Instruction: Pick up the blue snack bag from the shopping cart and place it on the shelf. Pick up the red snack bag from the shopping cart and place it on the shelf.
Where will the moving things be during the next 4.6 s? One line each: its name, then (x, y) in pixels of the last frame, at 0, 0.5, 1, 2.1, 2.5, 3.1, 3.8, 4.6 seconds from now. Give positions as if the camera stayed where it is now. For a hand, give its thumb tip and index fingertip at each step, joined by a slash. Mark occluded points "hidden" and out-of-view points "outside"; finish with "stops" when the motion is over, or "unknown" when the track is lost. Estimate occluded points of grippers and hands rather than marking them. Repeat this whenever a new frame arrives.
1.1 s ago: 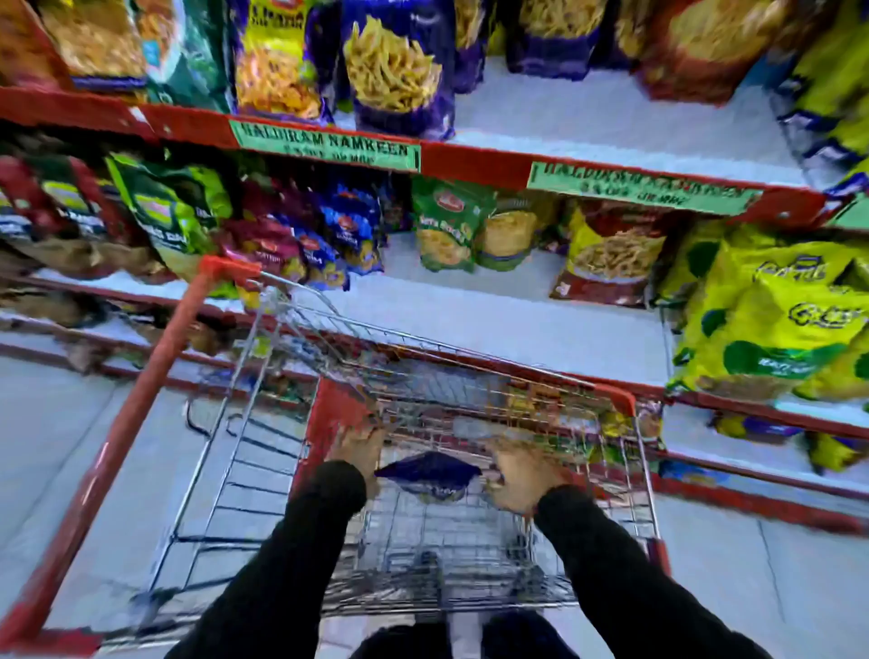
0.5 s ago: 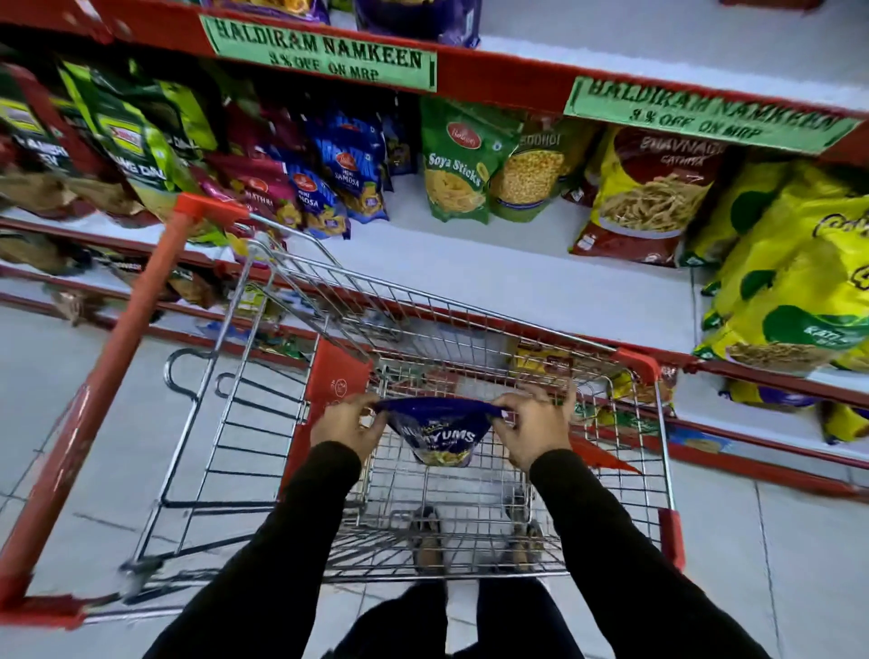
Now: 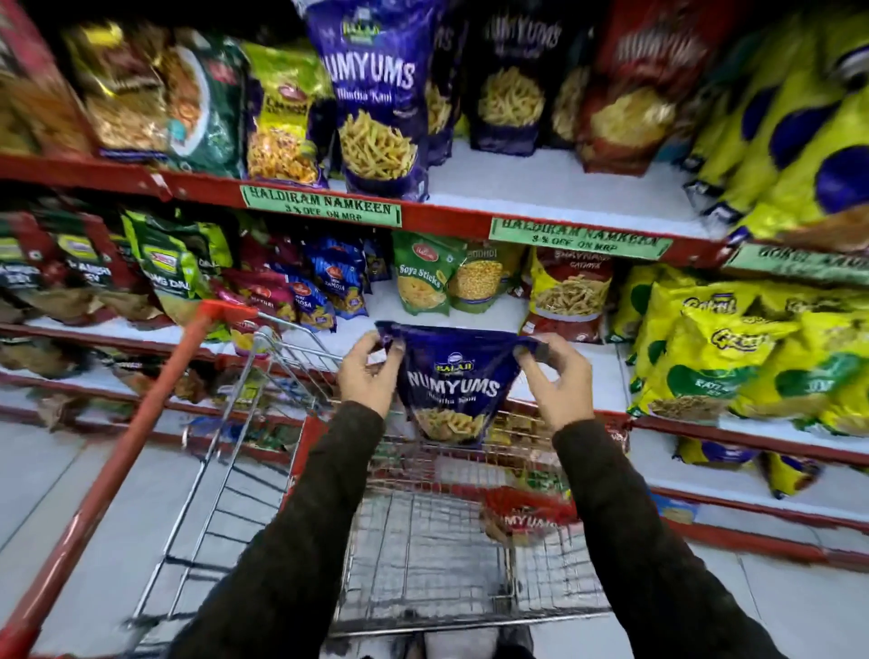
blue Numyums snack bag: (452, 383) (514, 215) (538, 120) (501, 127) (476, 142) stops
red Numyums snack bag: (525, 516) (525, 516) (525, 516) (525, 516) (525, 516) (533, 499) (566, 468) (768, 138)
left hand: (400, 345)/(388, 333) (464, 108)/(456, 110) outside/(495, 8) (461, 116)/(448, 138) (465, 225)/(466, 209) (460, 500)/(474, 489) (502, 447)/(495, 445) (638, 101)/(639, 97)
right hand: (517, 350)/(521, 354) (621, 106)/(625, 110) outside (548, 130)/(535, 147) (594, 227)/(591, 221) (597, 520)/(575, 518) (609, 458)/(609, 463) (824, 112)/(820, 109)

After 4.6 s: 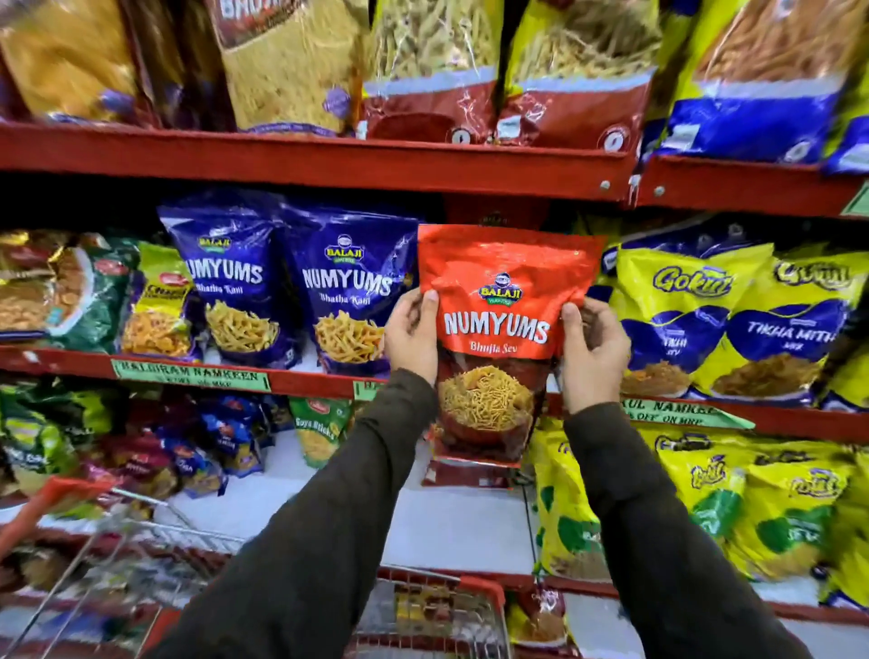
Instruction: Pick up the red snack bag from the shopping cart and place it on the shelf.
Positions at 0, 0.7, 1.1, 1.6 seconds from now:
red Numyums snack bag: (494, 340) (506, 263) (500, 273) (505, 290)
left hand: (432, 296)/(433, 292) (451, 247)/(444, 249) (450, 291)/(452, 307) (446, 319)/(446, 329)
right hand: (571, 304)/(572, 300) (553, 250)/(553, 251) (544, 301)/(528, 318) (544, 310)/(521, 326)

